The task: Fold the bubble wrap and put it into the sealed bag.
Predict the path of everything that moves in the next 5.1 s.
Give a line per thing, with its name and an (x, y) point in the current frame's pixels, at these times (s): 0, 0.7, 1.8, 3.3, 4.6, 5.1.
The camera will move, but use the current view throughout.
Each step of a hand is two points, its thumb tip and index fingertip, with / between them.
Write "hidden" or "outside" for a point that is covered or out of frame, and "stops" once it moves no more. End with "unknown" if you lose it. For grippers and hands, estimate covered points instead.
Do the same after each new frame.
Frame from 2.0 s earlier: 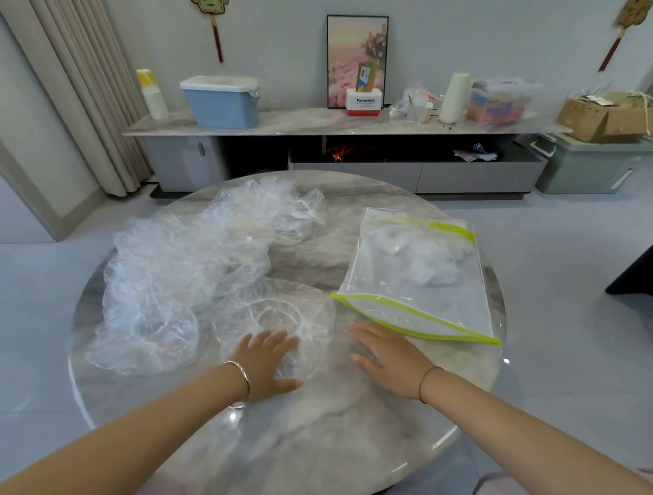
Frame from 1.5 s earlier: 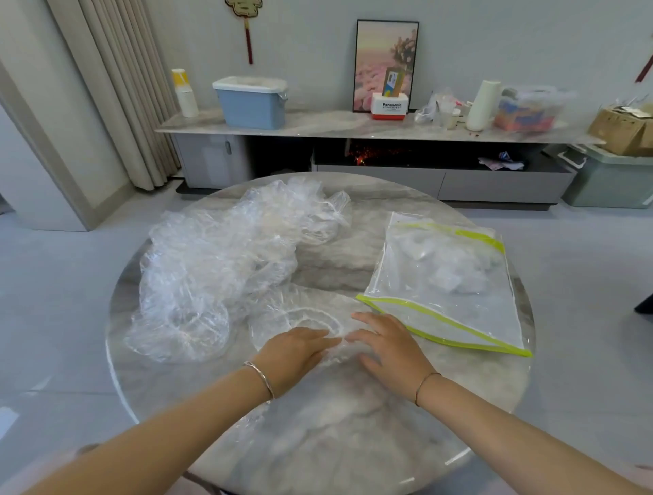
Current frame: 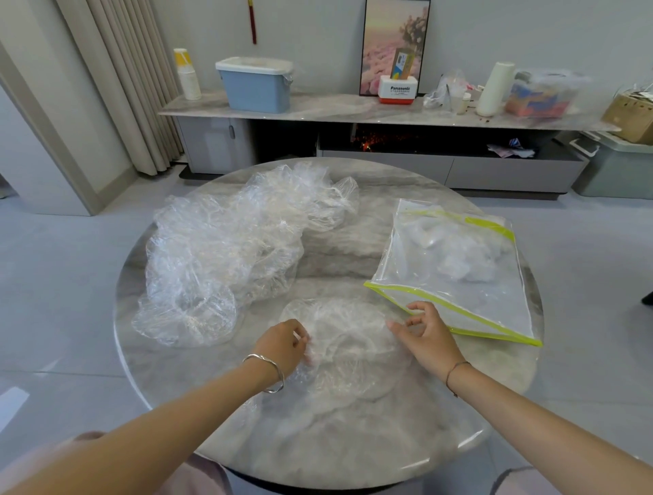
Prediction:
clear elastic plastic wrap: (347, 332) (338, 329) (380, 348) (372, 347) (369, 336) (370, 316)
left hand: (302, 335)/(306, 337) (327, 347)/(330, 342) (359, 348)/(354, 336) (362, 339)/(355, 325) (370, 339)/(369, 315) (371, 313)/(367, 316)
right hand: (386, 321)/(403, 309) (348, 363)/(347, 322) (397, 351)/(406, 353) (387, 349)/(396, 351) (376, 347)/(373, 337) (375, 311)/(381, 310)

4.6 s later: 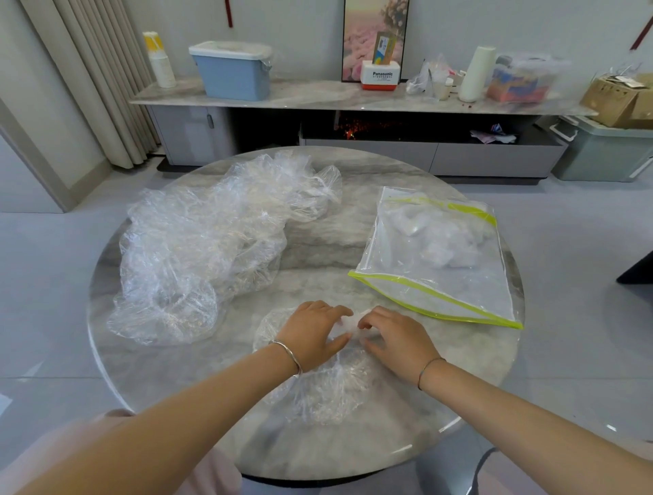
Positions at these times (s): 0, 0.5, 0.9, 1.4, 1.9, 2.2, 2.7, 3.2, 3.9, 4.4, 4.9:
clear zip bag with green seal: (437, 255) (437, 255) (437, 255) (437, 255) (437, 255) (440, 250) (468, 260) (430, 249) (421, 251) stops
clear elastic plastic wrap: (353, 326) (353, 306) (354, 306) (368, 293) (413, 282) (426, 288) hidden hidden hidden hidden hidden
clear elastic plastic wrap: (318, 376) (318, 376) (318, 376) (318, 376) (318, 376) (318, 376) (318, 376) (318, 376) (328, 346) (326, 339) (334, 329)
left hand: (354, 328)/(354, 304) (354, 303)/(350, 306) (338, 289)/(349, 285) (366, 295)/(358, 278) (379, 285)/(371, 257) (381, 257)/(377, 257) (420, 226)/(404, 242) (376, 236)/(376, 233) (329, 385)/(324, 344) (328, 404)/(323, 349) (307, 321)/(310, 334)
right hand: (361, 337)/(357, 326) (359, 300)/(364, 299) (367, 296)/(360, 292) (375, 286)/(370, 283) (418, 290)/(424, 278) (432, 293)/(441, 286) (442, 309)/(428, 283) (393, 280)/(385, 260) (352, 370)/(342, 336) (339, 391)/(332, 338) (359, 339)/(360, 343)

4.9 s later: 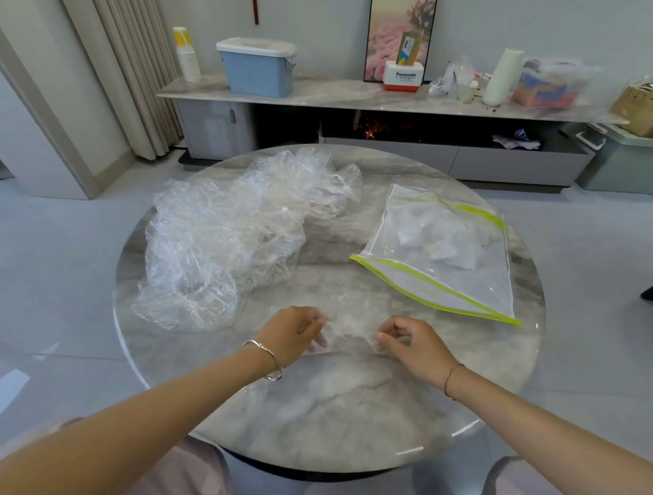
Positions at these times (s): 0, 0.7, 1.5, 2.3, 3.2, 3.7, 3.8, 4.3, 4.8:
clear elastic plastic wrap: (349, 327) (354, 325) (338, 322) (337, 329) (346, 333) (357, 337) (358, 339) (352, 328) (342, 327)
left hand: (325, 317)/(327, 329) (342, 339)/(348, 313) (311, 343)/(329, 317) (324, 323)/(328, 305) (330, 321)/(323, 322) (343, 338)/(349, 329) (348, 352)/(353, 337) (339, 345)/(348, 328) (318, 343)/(346, 322)
right hand: (375, 338)/(376, 341) (372, 329)/(368, 306) (351, 338)/(351, 349) (348, 349)/(343, 319) (366, 333)/(363, 340) (365, 332)/(372, 323) (365, 332)/(372, 323) (375, 327)/(368, 321) (355, 340)/(346, 332)

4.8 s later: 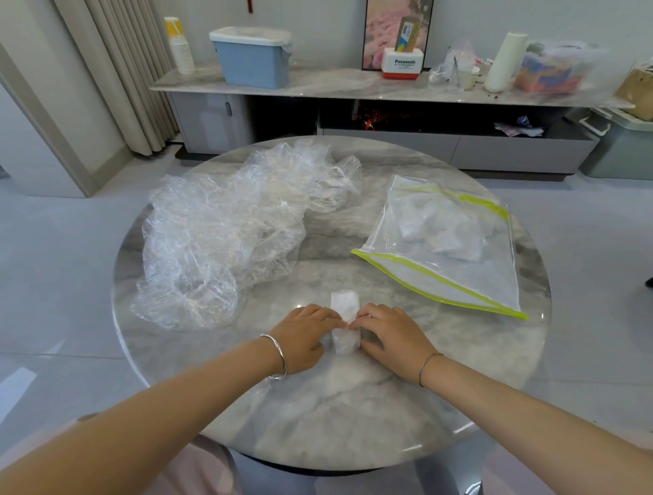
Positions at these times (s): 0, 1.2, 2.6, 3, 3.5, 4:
clear elastic plastic wrap: (345, 322) (395, 295) hidden hidden hidden hidden
clear elastic plastic wrap: hidden hidden hidden hidden (309, 264) (315, 290)
left hand: (320, 340)/(349, 318) (383, 265)/(385, 275) (392, 271)/(394, 233) (300, 262)/(298, 249) (327, 311)/(335, 290) (325, 334)/(327, 302)
right hand: (358, 336)/(349, 327) (403, 305)/(416, 300) (408, 300)/(404, 280) (382, 312)/(374, 295) (371, 318)/(357, 276) (356, 337)/(346, 317)

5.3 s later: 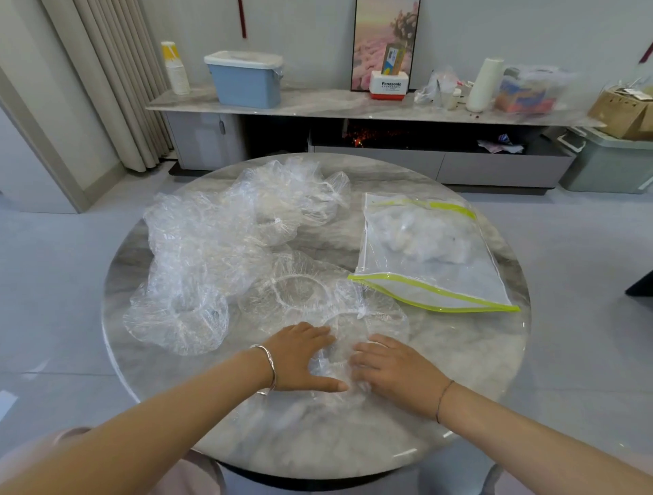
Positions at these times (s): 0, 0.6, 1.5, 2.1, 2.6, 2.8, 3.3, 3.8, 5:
clear elastic plastic wrap: (352, 342) (355, 342) (347, 338) (357, 339) (361, 344) (364, 342) (366, 347) (359, 345) (373, 350)
left hand: (346, 391)/(337, 332) (321, 339)/(312, 346) (320, 381)/(327, 341) (340, 387)/(335, 350) (351, 348)/(336, 350) (346, 343)/(336, 345) (353, 366)/(356, 359) (349, 374)/(348, 360) (340, 366)/(358, 353)
right hand: (367, 372)/(356, 379) (402, 340)/(403, 343) (366, 361)/(364, 316) (373, 360)/(357, 355) (366, 344)/(373, 354) (368, 336)/(379, 338) (378, 343)/(376, 335) (372, 375)/(374, 357) (383, 337)/(401, 337)

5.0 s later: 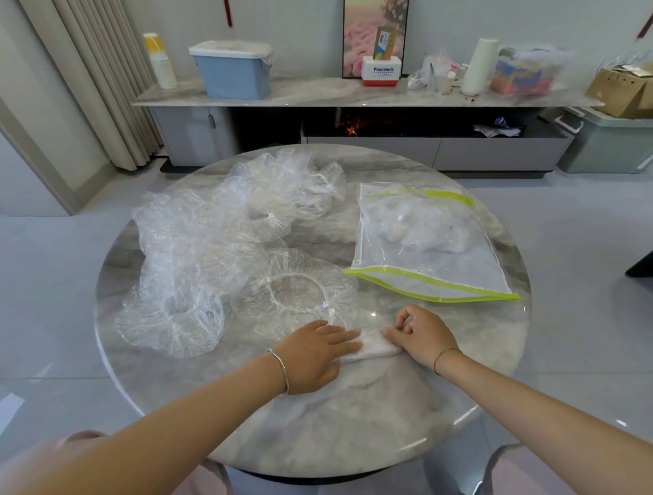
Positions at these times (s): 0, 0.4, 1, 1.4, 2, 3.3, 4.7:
clear elastic plastic wrap: (371, 344) (366, 347) (361, 347) (363, 346) (398, 293) hidden hidden
clear elastic plastic wrap: (296, 291) (296, 291) (296, 291) (296, 291) (296, 291) (304, 288) (334, 331)
left hand: (339, 362)/(356, 347) (343, 352)/(360, 329) (355, 353)/(346, 349) (359, 346)/(348, 334) (386, 269)/(392, 238) (345, 324)/(327, 274) (299, 326)/(300, 335)
right hand: (382, 330)/(400, 329) (384, 344)/(373, 335) (369, 342)/(379, 353) (369, 344)/(375, 339) (414, 308)/(412, 293) (378, 315)/(376, 284) (372, 318)/(385, 327)

